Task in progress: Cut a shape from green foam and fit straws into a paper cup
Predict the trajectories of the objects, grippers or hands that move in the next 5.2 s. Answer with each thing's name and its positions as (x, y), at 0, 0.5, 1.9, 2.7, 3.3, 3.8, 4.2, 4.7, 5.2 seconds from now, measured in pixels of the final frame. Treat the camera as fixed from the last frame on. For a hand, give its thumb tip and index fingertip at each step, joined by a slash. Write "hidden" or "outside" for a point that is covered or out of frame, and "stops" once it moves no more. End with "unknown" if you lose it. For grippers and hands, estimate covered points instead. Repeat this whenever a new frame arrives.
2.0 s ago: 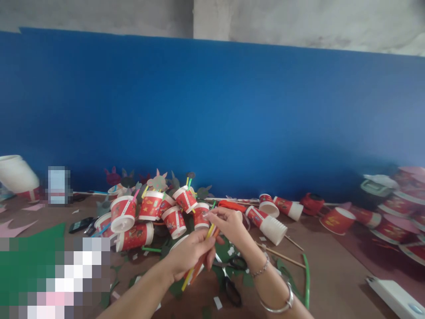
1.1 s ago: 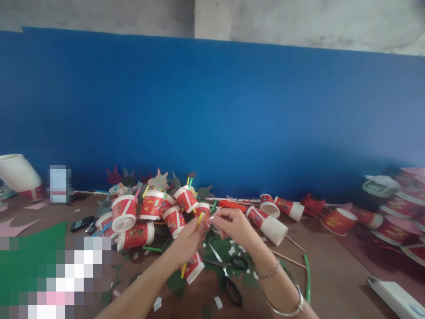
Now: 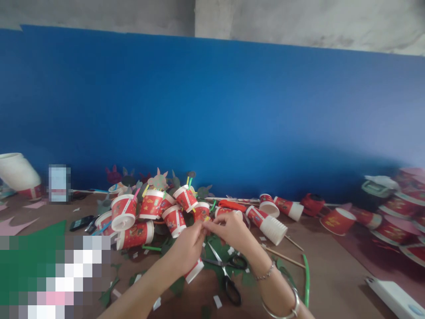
bundle of yellow and orange straws: (197, 241) (190, 245) (189, 249) (184, 239) (182, 237) (184, 235) (182, 236) (186, 248) (191, 259)
small roll of clear tape: hidden (211, 230) hidden (207, 227) (206, 224) (203, 220) (210, 220) (205, 224) (208, 228)
left hand: (208, 228)/(208, 238) (210, 224)/(207, 238) (213, 236)/(209, 251) (203, 220)/(201, 232) (201, 217)/(199, 229) (201, 215)/(197, 227) (201, 217)/(198, 229) (210, 234)/(208, 252) (220, 248)/(214, 272)
right hand: (204, 222)/(211, 236) (210, 225)/(210, 216) (211, 235)/(207, 237) (205, 227)/(201, 207) (205, 225)/(200, 208) (207, 225)/(202, 212) (210, 225)/(205, 211) (209, 235)/(201, 216) (209, 222)/(203, 215)

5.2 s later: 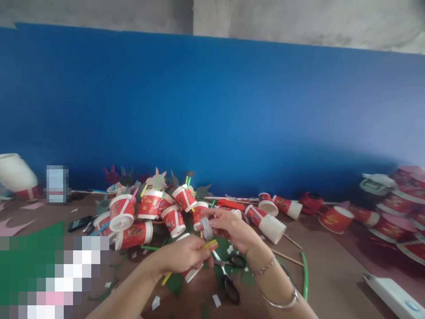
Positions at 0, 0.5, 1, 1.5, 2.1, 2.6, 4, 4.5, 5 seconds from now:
bundle of yellow and orange straws: (190, 259) (190, 264) (181, 245) (183, 238) (183, 237) (189, 250) (187, 240) (185, 235) (185, 235)
left hand: (219, 248)/(212, 271) (217, 254)/(212, 276) (205, 225)/(199, 238) (202, 218)/(199, 231) (201, 219)/(201, 230) (213, 241)/(209, 258) (208, 233)/(198, 240) (204, 219)/(199, 229) (202, 220)/(201, 232)
right hand: (207, 222)/(201, 215) (205, 224)/(201, 213) (204, 231)/(201, 214) (206, 225)/(204, 214) (209, 226)/(207, 215) (214, 245)/(198, 225) (205, 240)/(198, 217) (210, 237)/(204, 213) (212, 236)/(206, 214)

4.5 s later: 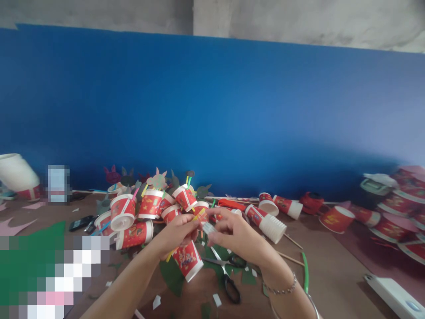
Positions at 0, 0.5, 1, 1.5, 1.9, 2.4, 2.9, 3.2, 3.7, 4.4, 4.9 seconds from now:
bundle of yellow and orange straws: (186, 235) (186, 235) (191, 237) (196, 253) (196, 257) (184, 239) (182, 233) (188, 233) (191, 249) (186, 234) (186, 231)
small roll of clear tape: (209, 230) (210, 229) (214, 228) (207, 225) (208, 223) (205, 226) (208, 227) (208, 226) (206, 225) (201, 225) (207, 229)
left hand: (205, 219)/(199, 229) (202, 220)/(201, 231) (207, 226)/(205, 240) (217, 248)/(213, 263) (218, 250)/(210, 268) (203, 226)/(194, 239) (199, 215)/(194, 229) (203, 218)/(200, 230) (213, 240)/(205, 257) (194, 224)/(190, 235) (200, 218)/(198, 230)
right hand: (211, 237)/(205, 213) (213, 235)/(206, 214) (214, 236)/(204, 224) (212, 236)/(201, 215) (216, 224)/(204, 208) (207, 230)/(202, 210) (209, 230)/(207, 211) (208, 233)/(204, 216) (216, 228)/(202, 213) (201, 228)/(200, 213) (206, 229)/(204, 213)

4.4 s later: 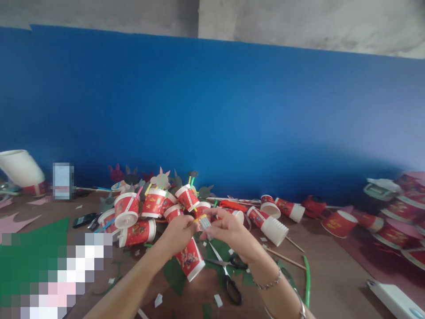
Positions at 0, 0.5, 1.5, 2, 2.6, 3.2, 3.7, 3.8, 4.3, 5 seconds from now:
bundle of yellow and orange straws: (189, 233) (190, 231) (192, 232) (191, 227) (190, 226) (195, 230) (198, 233) (199, 233) (200, 234) (202, 236)
small roll of clear tape: (205, 225) (211, 229) (211, 233) (207, 237) (204, 235) (210, 244) (212, 250) (212, 252) (212, 250) (214, 257)
black-handled scissors: (225, 267) (225, 267) (225, 267) (229, 268) (256, 274) (235, 243) (238, 250) (239, 251) (238, 249) (236, 255)
left hand: (197, 224)/(194, 235) (204, 218)/(201, 230) (208, 224)/(200, 235) (200, 226)/(200, 228) (200, 224)/(202, 226) (207, 229)/(206, 232) (209, 233)/(209, 236) (209, 233)/(210, 237) (208, 234)/(211, 238) (210, 237)/(212, 241)
right hand: (205, 228)/(204, 213) (209, 229)/(207, 213) (225, 236)/(223, 239) (247, 279)/(233, 267) (267, 283)/(253, 274) (247, 251)/(230, 237) (248, 255)/(233, 248) (250, 257)/(234, 249) (252, 261)/(238, 250) (248, 262)/(233, 254)

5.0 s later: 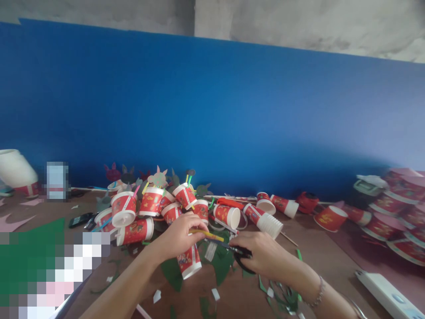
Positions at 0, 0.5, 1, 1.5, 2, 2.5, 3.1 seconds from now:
bundle of yellow and orange straws: (199, 233) (203, 227) (203, 238) (201, 238) (211, 246) (218, 256) (218, 256)
small roll of clear tape: (211, 252) (219, 246) (219, 246) (219, 246) hidden hidden hidden
black-handled scissors: (232, 250) (237, 255) (230, 256) (224, 261) (223, 265) stops
left hand: (206, 233)/(209, 237) (211, 227)/(210, 226) (212, 229)/(210, 229) (210, 232)/(207, 232) (197, 256)/(195, 255) (109, 272)/(114, 281) (112, 272)/(115, 286)
right hand: (244, 256)/(230, 250) (244, 267)/(237, 249) (231, 269)/(230, 250) (228, 259)/(230, 258) (219, 228)/(215, 234) (223, 232)/(221, 239) (222, 233)/(220, 237)

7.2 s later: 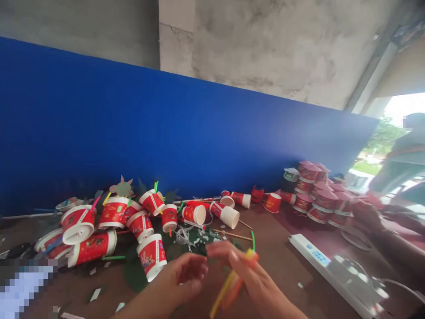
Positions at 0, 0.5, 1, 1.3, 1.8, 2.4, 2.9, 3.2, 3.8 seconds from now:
bundle of yellow and orange straws: (232, 284) (185, 241) (182, 256) (187, 242) (188, 250) (190, 253) (197, 239) stops
left hand: (205, 290)/(205, 273) (185, 246)/(189, 253) (189, 246)/(190, 253) (186, 245)/(187, 249) (184, 252)/(187, 244) (178, 244)/(175, 243) outside outside (25, 315)/(16, 300)
right hand: (223, 264)/(210, 259) (187, 220)/(179, 235) (180, 227)/(178, 242) (189, 217)/(186, 229) (187, 223)/(182, 234) (183, 227)/(181, 243) (192, 221)/(193, 232) stops

